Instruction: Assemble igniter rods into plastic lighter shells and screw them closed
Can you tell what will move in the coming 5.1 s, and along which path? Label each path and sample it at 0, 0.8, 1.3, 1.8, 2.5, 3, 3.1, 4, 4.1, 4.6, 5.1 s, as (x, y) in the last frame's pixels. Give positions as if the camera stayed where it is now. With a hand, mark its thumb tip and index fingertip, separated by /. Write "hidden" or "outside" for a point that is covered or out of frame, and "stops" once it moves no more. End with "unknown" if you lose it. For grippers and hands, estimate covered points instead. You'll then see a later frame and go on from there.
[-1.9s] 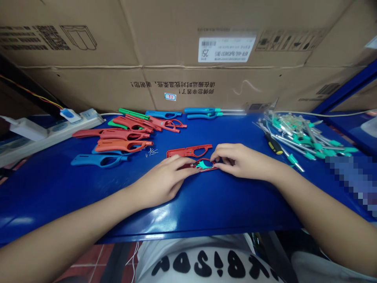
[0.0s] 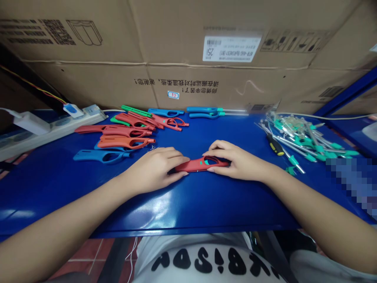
red lighter body with igniter rod: (197, 169) (197, 168) (197, 166) (198, 164) (196, 167) (197, 165) (197, 161) (188, 156) (189, 157) (192, 164) (187, 161)
red lighter shell cover: (196, 164) (195, 165) (196, 164) (197, 162) (196, 166) (196, 164) (196, 160) (188, 155) (189, 156) (192, 162) (187, 160)
small green collar: hidden hidden hidden hidden hidden hidden hidden (235, 148) (231, 151) (215, 162) (209, 160)
left hand: (186, 172)/(189, 166) (187, 171)/(189, 166) (189, 171)/(191, 163) (191, 168)/(190, 162) (193, 175)/(192, 163) (192, 172)/(193, 166) (191, 169)/(193, 164) (185, 162)/(184, 161) (185, 163)/(185, 161) (188, 167)/(190, 162) (189, 167)/(185, 170)
right hand: (210, 170)/(201, 159) (209, 171)/(202, 160) (208, 170)/(203, 160) (207, 168)/(209, 164) (207, 172)/(202, 163) (209, 169)/(204, 166) (213, 165)/(210, 162) (226, 155)/(226, 150) (224, 156)/(225, 154) (209, 172)/(207, 161) (210, 162)/(208, 160)

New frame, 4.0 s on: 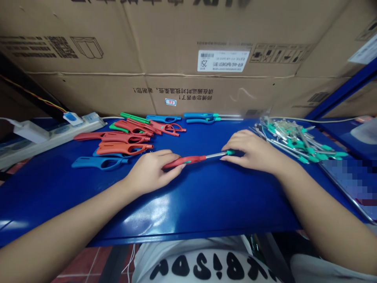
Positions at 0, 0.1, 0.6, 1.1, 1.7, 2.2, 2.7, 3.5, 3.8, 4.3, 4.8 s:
red lighter body with igniter rod: (186, 160) (186, 162) (189, 168) (185, 166) (189, 170) (195, 167) (197, 167) (200, 169) (197, 173) (194, 175) (197, 173)
red lighter shell cover: (186, 160) (186, 161) (189, 167) (185, 165) (189, 168) (195, 167) (197, 166) (200, 168) (197, 173) (194, 175) (197, 172)
small green collar: (230, 153) (227, 155) (211, 166) (206, 164) (209, 166) (223, 162) (225, 161) (228, 163) hidden hidden hidden
black and yellow screwdriver: (269, 150) (269, 150) (269, 150) (269, 150) (269, 150) (268, 148) (268, 146) (252, 124) (200, 149) (171, 151) (188, 142)
left hand: (183, 167)/(182, 165) (183, 167)/(182, 166) (186, 172)/(188, 167) (186, 172)/(182, 175) (187, 175)/(189, 167) (186, 176)/(190, 159) (187, 174)/(191, 165) (188, 178)/(196, 167) (188, 182)/(199, 171) stops
right hand: (222, 159)/(222, 154) (220, 160)/(221, 158) (206, 176)/(204, 165) (206, 167)/(205, 164) (208, 170)/(210, 169) (231, 159)/(234, 154) (267, 153)/(276, 153) (240, 119)/(243, 124) (193, 142)/(194, 150) (167, 145)/(170, 151) (185, 133)/(188, 140)

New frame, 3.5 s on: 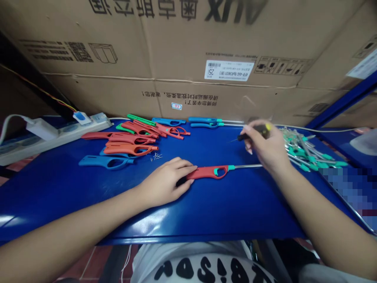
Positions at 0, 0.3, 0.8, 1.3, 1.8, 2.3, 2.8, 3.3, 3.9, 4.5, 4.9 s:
red lighter body with igniter rod: (204, 172) (201, 176) (198, 178) (201, 176) (205, 174) (205, 173) (205, 174) (206, 174) (206, 173) (204, 175) (198, 175)
red lighter shell cover: (204, 171) (201, 176) (198, 178) (201, 176) (205, 173) (205, 173) (205, 173) (206, 173) (206, 172) (204, 174) (198, 174)
black and yellow screwdriver: (257, 131) (204, 153) (173, 155) (189, 147) (224, 139) (222, 142) (220, 143) (223, 142) (222, 142) (219, 154) (210, 162)
small metal screw: hidden hidden hidden (161, 152) (192, 169) (190, 174) (189, 175) (190, 175) (190, 176) hidden hidden
left hand: (192, 181)/(200, 170) (192, 185)/(203, 174) (192, 186)/(201, 179) (193, 186)/(202, 176) (195, 179)/(198, 167) (191, 178)/(194, 177) (192, 179)/(194, 178) (192, 179)/(195, 178) (192, 179)/(195, 179) (197, 185)/(198, 187) (198, 190)/(200, 191)
right hand: (245, 125)/(247, 130) (200, 146)/(200, 153) (174, 148)/(176, 154) (193, 137)/(195, 143) (222, 131)/(224, 135) (223, 132)/(223, 138) (221, 133)/(221, 138) (222, 132)/(223, 138) (222, 133)/(223, 138) (202, 165)/(211, 133) (200, 174)/(199, 142)

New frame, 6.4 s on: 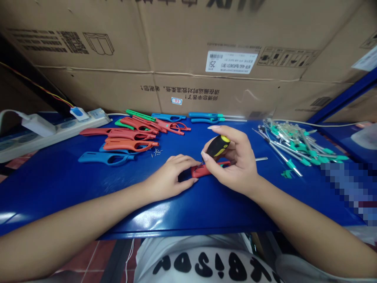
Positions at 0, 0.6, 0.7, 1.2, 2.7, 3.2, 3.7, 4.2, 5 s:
black and yellow screwdriver: (217, 147) (218, 147) (217, 148) (216, 148) (208, 143) (216, 145) (203, 136) (210, 138) (211, 151)
right hand: (205, 157)/(210, 129) (206, 157)/(212, 130) (206, 158)/(211, 130) (205, 159)/(211, 131) (205, 156)/(202, 122) (208, 149)/(202, 126) (202, 135)/(190, 119) (203, 142)/(200, 124) (204, 157)/(196, 137)

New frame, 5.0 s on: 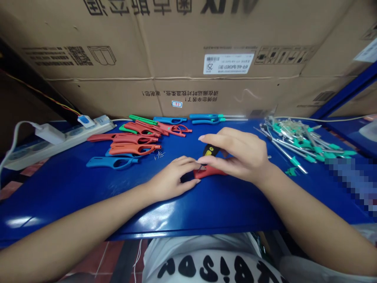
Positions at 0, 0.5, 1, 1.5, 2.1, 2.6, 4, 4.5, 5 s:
black and yellow screwdriver: (210, 151) (207, 143) (205, 145) (209, 147) (205, 145) (211, 149) (207, 146) (206, 144) (203, 144)
right hand: (204, 157)/(196, 138) (210, 150)/(195, 128) (204, 149)/(193, 131) (202, 149)/(195, 133) (204, 150)/(194, 132) (206, 147)/(196, 133) (203, 150)/(195, 133) (208, 144)/(195, 127) (209, 143)/(190, 130)

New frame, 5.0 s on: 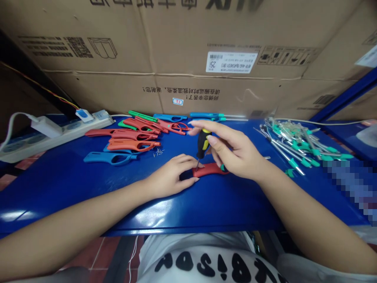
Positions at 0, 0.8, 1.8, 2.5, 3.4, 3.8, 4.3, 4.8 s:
red lighter body with igniter rod: (207, 169) (207, 169) (207, 172) (204, 172) (202, 172) (239, 158) (228, 159) (207, 135)
red lighter shell cover: (207, 168) (207, 168) (207, 171) (204, 172) (202, 171) (239, 157) (229, 158) (207, 134)
black and yellow screwdriver: (203, 141) (203, 146) (203, 147) (200, 152) (208, 149) (249, 126) (252, 133) (282, 114)
left hand: (197, 179)/(205, 169) (197, 178)/(205, 169) (198, 179)/(205, 170) (199, 179)/(201, 172) (201, 177)/(203, 169) (202, 174)/(207, 161) (223, 165)/(224, 159) (198, 135)/(200, 135)
right hand: (209, 141)/(190, 128) (204, 147)/(190, 133) (206, 147)/(192, 143) (198, 156)/(187, 146) (194, 156)/(191, 143) (235, 126)/(238, 117) (243, 132)/(245, 121) (272, 112)/(274, 109)

